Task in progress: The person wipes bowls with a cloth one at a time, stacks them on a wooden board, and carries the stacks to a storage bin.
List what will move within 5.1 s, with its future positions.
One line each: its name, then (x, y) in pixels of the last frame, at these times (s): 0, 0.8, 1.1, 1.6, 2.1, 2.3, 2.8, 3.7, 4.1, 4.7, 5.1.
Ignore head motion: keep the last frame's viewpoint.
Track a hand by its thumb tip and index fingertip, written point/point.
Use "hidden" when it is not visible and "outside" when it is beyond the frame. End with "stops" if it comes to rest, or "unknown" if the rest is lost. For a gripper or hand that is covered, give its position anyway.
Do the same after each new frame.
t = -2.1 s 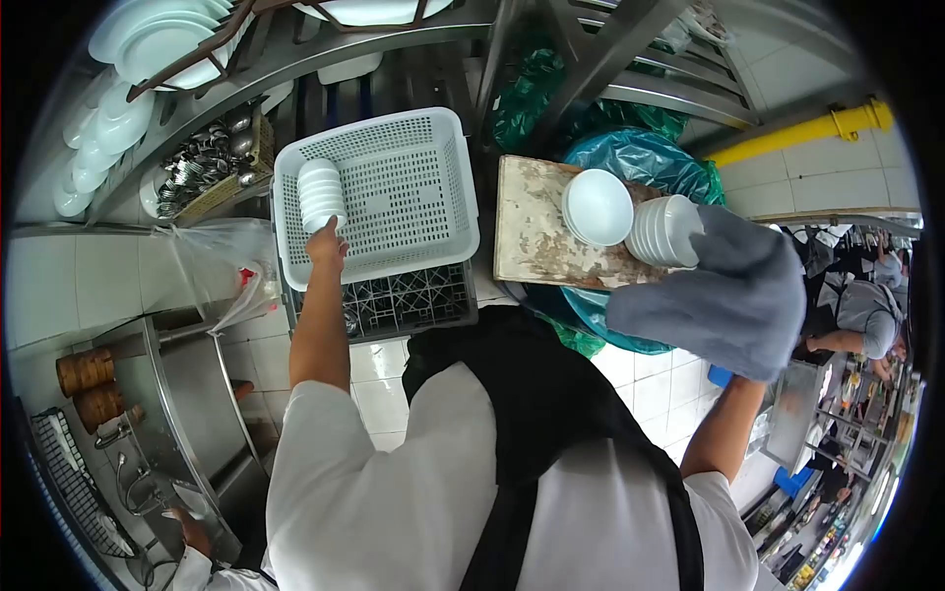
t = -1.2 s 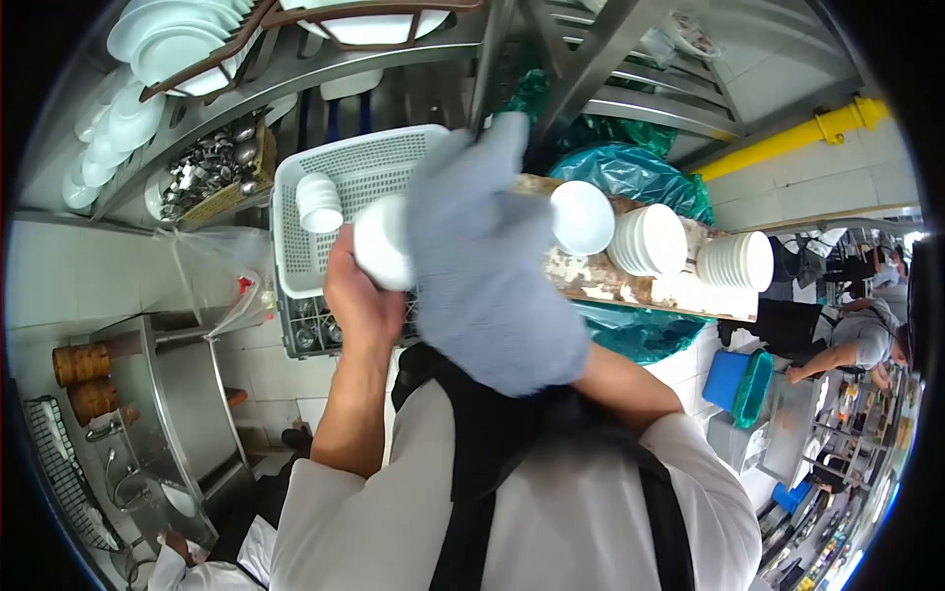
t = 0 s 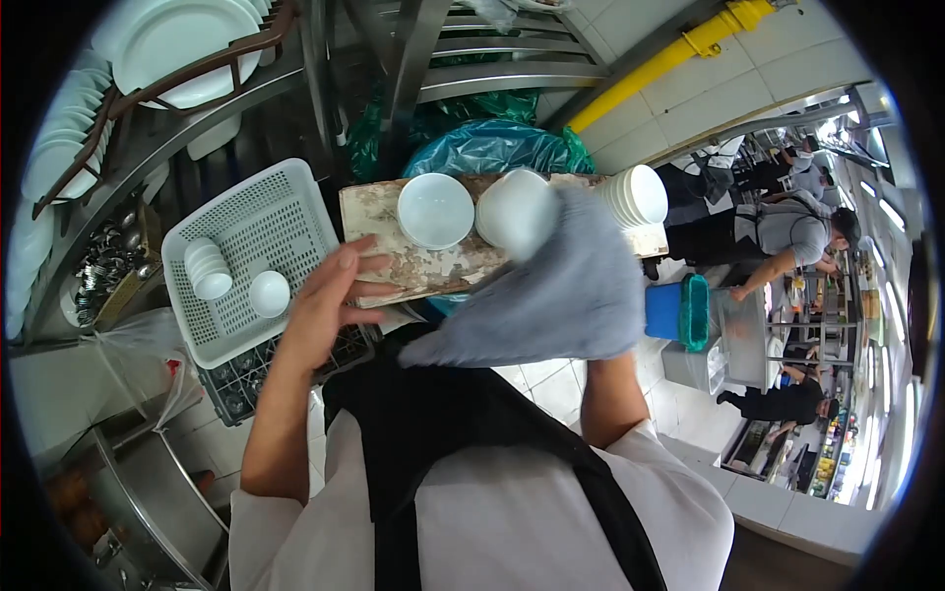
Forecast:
gray cloth: (561, 288) (576, 273) (482, 312) (351, 274) (453, 268) (452, 294) (603, 255) (632, 282) (649, 298) (350, 237) (378, 304)
white bowl: (269, 293) (269, 289) (260, 283) (285, 272) (369, 240) (387, 243) (565, 182) (532, 196) stops
white bowl: hidden hidden hidden hidden hidden hidden hidden hidden (188, 266) (211, 275) (206, 296)
left hand: (341, 243)/(372, 242) (282, 307)/(272, 303) (274, 282)/(267, 284) (260, 273)/(284, 250) (329, 237)/(333, 199) (351, 203)/(397, 187) (464, 194)/(462, 194) (504, 186)/(500, 180) (458, 162)/(439, 140) (210, 269)/(212, 268) (188, 297)/(194, 287)
right hand: (543, 263)/(546, 228) (559, 237)/(569, 239) (425, 327)/(423, 313) (330, 292)/(321, 252) (393, 266)/(402, 196) (399, 295)/(409, 244) (571, 242)/(580, 215) (601, 291)/(610, 259) (594, 338)/(564, 246) (285, 237)/(265, 207) (321, 315)/(289, 266)

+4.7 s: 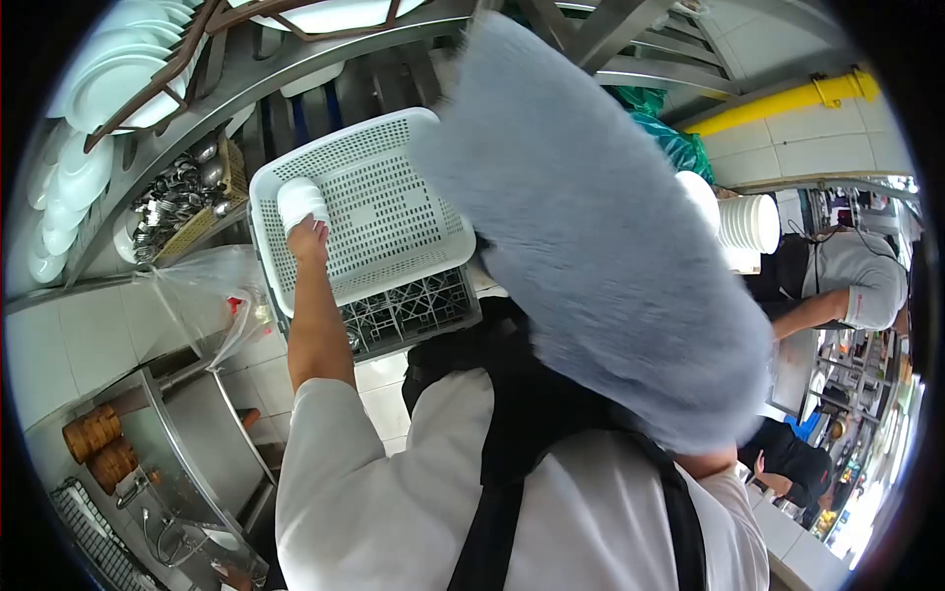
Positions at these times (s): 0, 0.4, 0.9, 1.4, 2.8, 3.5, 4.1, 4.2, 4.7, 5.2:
gray cloth: (605, 236) (614, 307) (611, 286) (716, 288) (705, 302) (696, 290) (743, 356) (742, 359) (709, 324) (621, 292)
white bowl: (307, 219) (310, 242) (574, 271) (728, 278) (710, 224) (735, 208) stops
white bowl: hidden hidden (322, 243) (322, 243) (322, 243) (322, 243) (322, 243) (323, 243) (331, 246) (534, 230)
tall stack of white bowls: (697, 204) (697, 204) (697, 204) (697, 204) (686, 228) (716, 214) stops
left hand: (306, 211)/(307, 211) (287, 242)/(294, 231) (568, 309)/(536, 253) (632, 245)/(623, 187) (674, 197)/(674, 172) (715, 186)/(715, 179) (403, 192)/(397, 198) (382, 206)/(373, 211) (333, 242)/(331, 239) (530, 283)/(491, 229)
right hand: (519, 214)/(492, 173) (543, 305)/(521, 247) (560, 276)/(577, 213) (684, 258)/(707, 203) (704, 272)/(720, 248) (703, 268)/(713, 253) (712, 329)/(732, 297) (706, 328)/(724, 295) (657, 312)/(661, 278) (587, 243)/(609, 198)

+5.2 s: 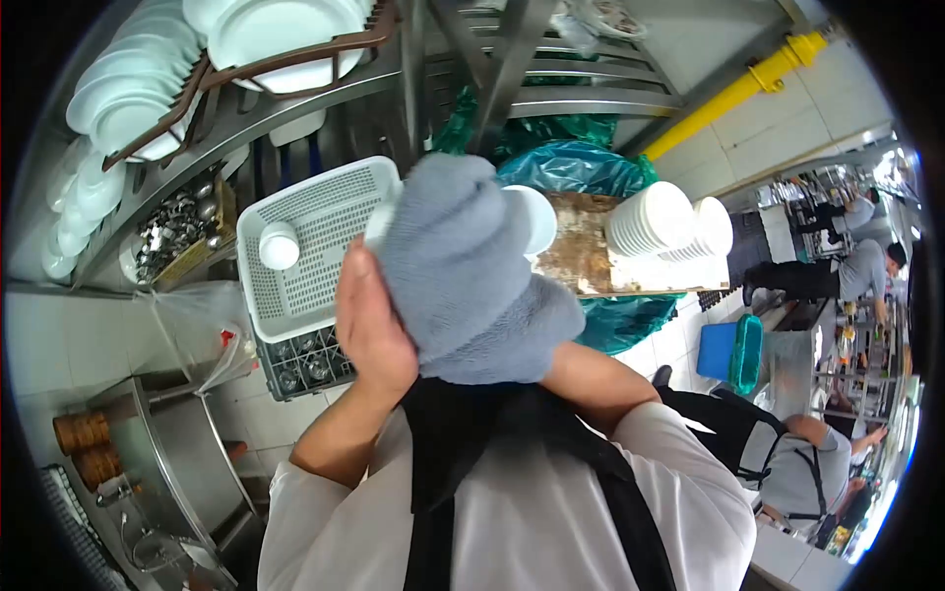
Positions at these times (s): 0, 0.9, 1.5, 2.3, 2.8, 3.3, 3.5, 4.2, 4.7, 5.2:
gray cloth: (467, 273) (583, 306) (709, 250) (714, 306) (566, 271) (444, 283) (512, 249) (603, 298) (710, 249) (707, 348)
white bowl: (381, 226) (537, 245) (674, 195) (673, 211) (673, 211) (673, 211) (673, 211) (673, 211) hidden hidden
white bowl: (279, 251) (279, 251) (279, 251) (277, 242) (290, 274) (360, 232) (448, 259) (549, 248) (684, 198) (674, 208)
left hand: (384, 271)/(362, 233) (527, 203)/(549, 200) (508, 241)/(527, 246) (292, 233)/(287, 239) (277, 265)/(280, 262) (354, 274)/(365, 238) (400, 271)/(431, 262) (514, 191)/(561, 213) (691, 163)/(670, 163) (655, 180)/(657, 180)
right hand: (434, 234)/(429, 188) (537, 300)/(560, 234) (694, 247)/(707, 222) (725, 289)/(750, 263) (512, 253)/(491, 187) (423, 276)/(398, 222) (444, 270)/(444, 185) (563, 299)/(571, 262) (695, 229)/(703, 212) (712, 306)/(718, 302)

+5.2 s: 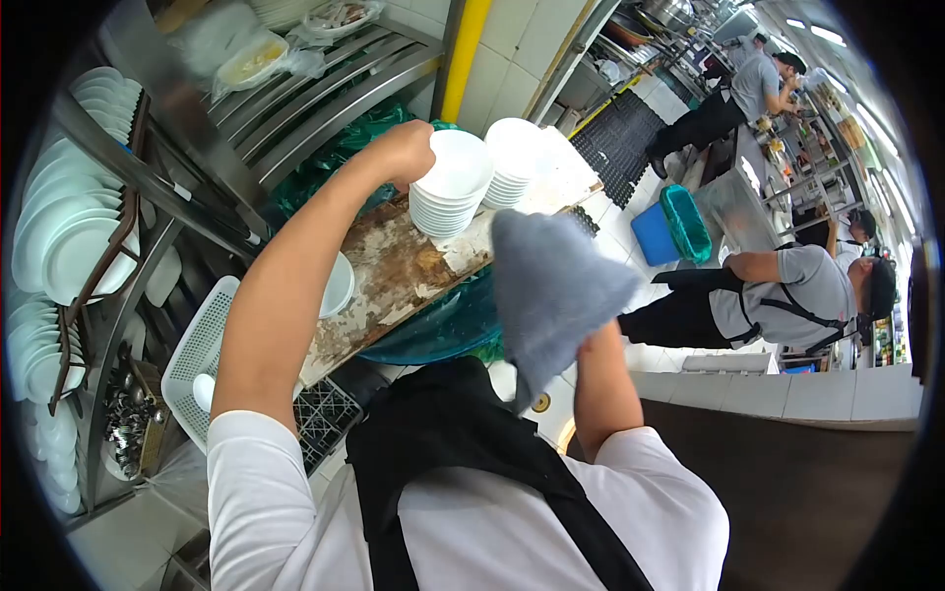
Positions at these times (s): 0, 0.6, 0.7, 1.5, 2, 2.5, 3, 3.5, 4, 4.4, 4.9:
gray cloth: (554, 295) (411, 386) (391, 401) (250, 395) (238, 429) (247, 432) (266, 447) (226, 480) (292, 406) (395, 358) (558, 167)
white bowl: (228, 405) (228, 405) (226, 405) (201, 406) (207, 446) (200, 437) (193, 449) (161, 470) (222, 402) (326, 347) (507, 136)
left hand: (415, 152)/(425, 148) (237, 285)/(233, 279) (217, 346)/(215, 351) (171, 415)/(175, 390) (177, 457)/(195, 429) (173, 450)/(179, 407) (178, 459)/(175, 424) (158, 478)/(132, 452) (186, 408)/(214, 368) (267, 343)/(322, 312) (308, 327)/(311, 295)
right hand: (532, 247)/(537, 238) (399, 387)/(337, 332) (386, 407)/(315, 357) (228, 362)/(194, 338) (219, 444)/(175, 412) (236, 439)/(201, 425) (263, 471)/(252, 458) (241, 510)/(218, 492) (256, 418)/(253, 391) (357, 370)/(359, 345) (518, 164)/(521, 155)

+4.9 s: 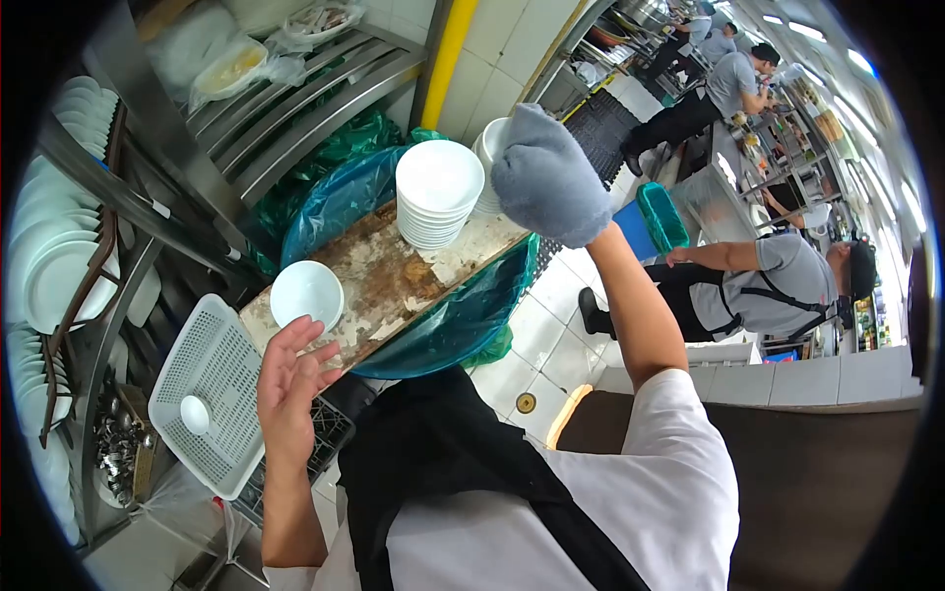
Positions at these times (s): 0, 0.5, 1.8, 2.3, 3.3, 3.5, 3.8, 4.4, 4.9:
gray cloth: (549, 177) (625, 213) (623, 324) (614, 303) (576, 200) (675, 287) (613, 315) (571, 343) (430, 421)
white bowl: (496, 146) (469, 167) (517, 156) (521, 157) (514, 154) stops
tall stack of white bowls: (490, 170) (490, 170) (519, 172) (521, 170) (507, 164) stops
left hand: (306, 353)/(304, 318) (237, 390)/(235, 381) (496, 154)/(482, 127) (486, 126)/(480, 124) (507, 128)/(493, 125) (505, 127)/(492, 125) (546, 163)/(540, 158) (365, 477)/(369, 464) (217, 420)/(209, 418)
right hand: (509, 175)/(511, 166) (569, 221)/(563, 211) (602, 337)/(615, 302) (595, 310)/(603, 263) (580, 186)/(577, 181) (647, 258)/(645, 254) (609, 311)/(612, 296) (570, 349)/(540, 318) (407, 414)/(363, 384)

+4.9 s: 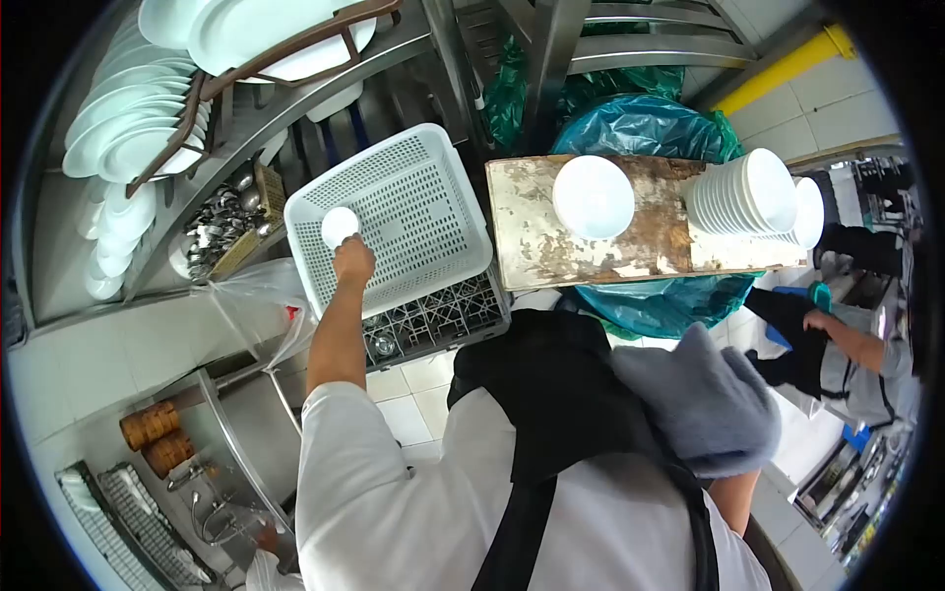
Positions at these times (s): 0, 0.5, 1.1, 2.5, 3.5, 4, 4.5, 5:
gray cloth: (701, 402) (651, 391) (472, 256) outside outside stops
white bowl: (340, 228) (351, 259) (420, 354) (482, 250) (535, 202) (638, 234) (778, 189) (773, 189)
short stack of white bowls: (594, 198) (594, 198) (594, 198) (594, 198) (623, 216) (656, 234) (808, 195) (798, 190)
left hand: (366, 246)/(356, 239) (340, 249)/(342, 243) (382, 379)/(403, 328) (463, 249)/(472, 212) (531, 178)/(535, 176) (607, 192)/(625, 191) (801, 180)/(790, 156) (784, 157)/(765, 143)
right hand: (688, 384)/(687, 339) (642, 389)/(655, 342) (440, 327)/(409, 267) outside (650, 215)/(644, 201) (692, 234)/(695, 206) (830, 201)/(822, 182) (839, 219)/(820, 200)

